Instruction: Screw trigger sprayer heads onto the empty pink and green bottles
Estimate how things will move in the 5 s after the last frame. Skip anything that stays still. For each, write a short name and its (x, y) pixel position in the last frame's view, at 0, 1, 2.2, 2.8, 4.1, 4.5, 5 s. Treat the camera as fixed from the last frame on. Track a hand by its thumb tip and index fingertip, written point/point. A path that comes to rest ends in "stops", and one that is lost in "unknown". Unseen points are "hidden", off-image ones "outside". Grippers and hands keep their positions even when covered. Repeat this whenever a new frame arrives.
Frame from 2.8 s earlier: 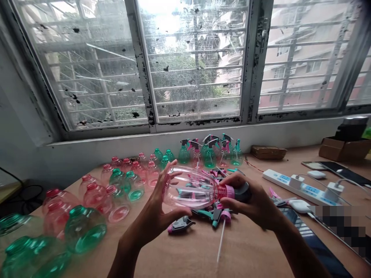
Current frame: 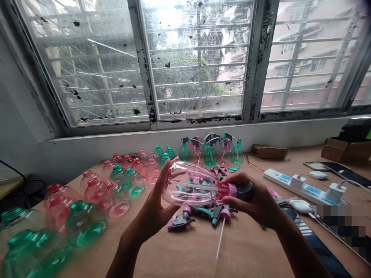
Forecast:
clear pink plastic bottle: (191, 184) (190, 188) (191, 185) (190, 192) (187, 189) stops
left hand: (185, 202)/(166, 161) (194, 217)/(185, 173) (190, 215)/(166, 161) (189, 215)/(164, 160) (188, 209)/(179, 174) (188, 217)/(172, 164) (186, 211)/(167, 161)

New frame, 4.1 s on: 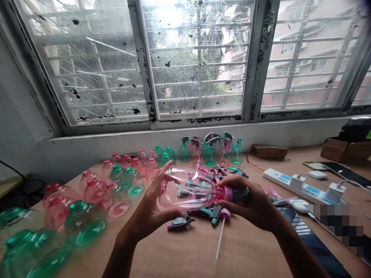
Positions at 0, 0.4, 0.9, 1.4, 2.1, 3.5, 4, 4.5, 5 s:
left hand: (188, 209)/(179, 173) (188, 217)/(172, 163) (186, 211)/(167, 161) (187, 208)/(167, 161) (191, 210)/(169, 160) (190, 210)/(167, 160) (186, 206)/(168, 161) (189, 205)/(175, 160) (187, 206)/(176, 163)

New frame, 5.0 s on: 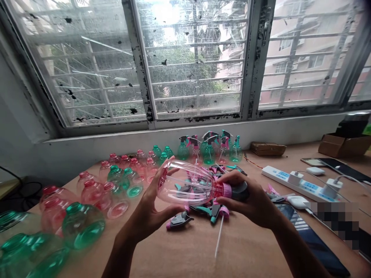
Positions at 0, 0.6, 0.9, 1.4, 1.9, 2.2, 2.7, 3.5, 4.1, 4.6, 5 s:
clear pink plastic bottle: (185, 183) (186, 183) (187, 182) (186, 180) (185, 183) (188, 180) (189, 177) (187, 176) (186, 175) (189, 176) (191, 175)
gray trigger sprayer head with pink collar: (234, 190) (236, 189) (237, 190) (234, 190) (234, 189) (237, 187) (239, 186) (235, 188) (233, 187) (238, 186) (240, 185)
left hand: (184, 206)/(172, 163) (184, 203)/(166, 160) (187, 206)/(163, 159) (185, 203)/(165, 160) (188, 208)/(161, 158) (180, 196)/(161, 160) (181, 196)/(166, 162) (178, 197)/(167, 171) (173, 189)/(166, 176) (178, 193)/(169, 170) (172, 185)/(171, 170)
right hand: (215, 200)/(218, 188) (215, 198)/(219, 186) (215, 199)/(219, 187) (216, 199)/(217, 187) (216, 197)/(218, 185) (217, 195)/(220, 184) (217, 193)/(221, 185) (215, 195)/(218, 184) (214, 194)/(218, 183) (217, 192)/(221, 182) (218, 191)/(221, 182)

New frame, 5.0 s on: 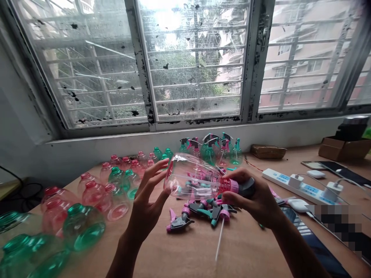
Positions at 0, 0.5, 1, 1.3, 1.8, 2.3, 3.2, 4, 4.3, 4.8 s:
left hand: (174, 186)/(173, 172) (177, 189)/(172, 171) (177, 190)/(171, 171) (177, 192)/(171, 173) (176, 193)/(169, 175) (177, 194)/(169, 177) (176, 189)/(171, 170) (178, 193)/(171, 174) (181, 197)/(171, 172) (181, 195)/(171, 176)

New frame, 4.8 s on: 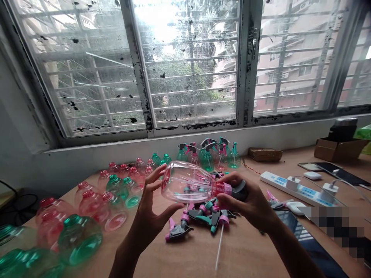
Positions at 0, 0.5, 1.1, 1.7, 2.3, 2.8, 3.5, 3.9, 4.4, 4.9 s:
gray trigger sprayer head with pink collar: (234, 189) (237, 189) (233, 190) (233, 192) (231, 193) (231, 194) (231, 194) (230, 194) (231, 194) (228, 196)
left hand: (179, 202)/(169, 183) (179, 201)/(169, 184) (177, 196)/(169, 182) (179, 201)/(167, 178) (178, 203)/(166, 179) (178, 202)/(166, 178) (174, 194)/(167, 175) (178, 202)/(167, 173) (180, 202)/(167, 175) (180, 206)/(165, 179)
right hand: (214, 197)/(219, 190) (215, 196)/(219, 189) (213, 197)/(217, 190) (213, 200)/(216, 190) (212, 201)/(216, 190) (211, 201)/(216, 191) (211, 202)/(215, 193) (212, 200)/(216, 191) (212, 201)/(216, 190) (210, 203)/(214, 193)

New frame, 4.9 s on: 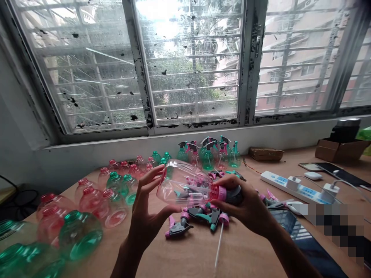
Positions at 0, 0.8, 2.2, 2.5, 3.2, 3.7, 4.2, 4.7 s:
left hand: (181, 203)/(166, 177) (179, 197)/(167, 174) (177, 195)/(167, 179) (179, 199)/(166, 179) (180, 200)/(168, 173) (180, 199)/(168, 177) (182, 203)/(167, 180) (183, 204)/(168, 179)

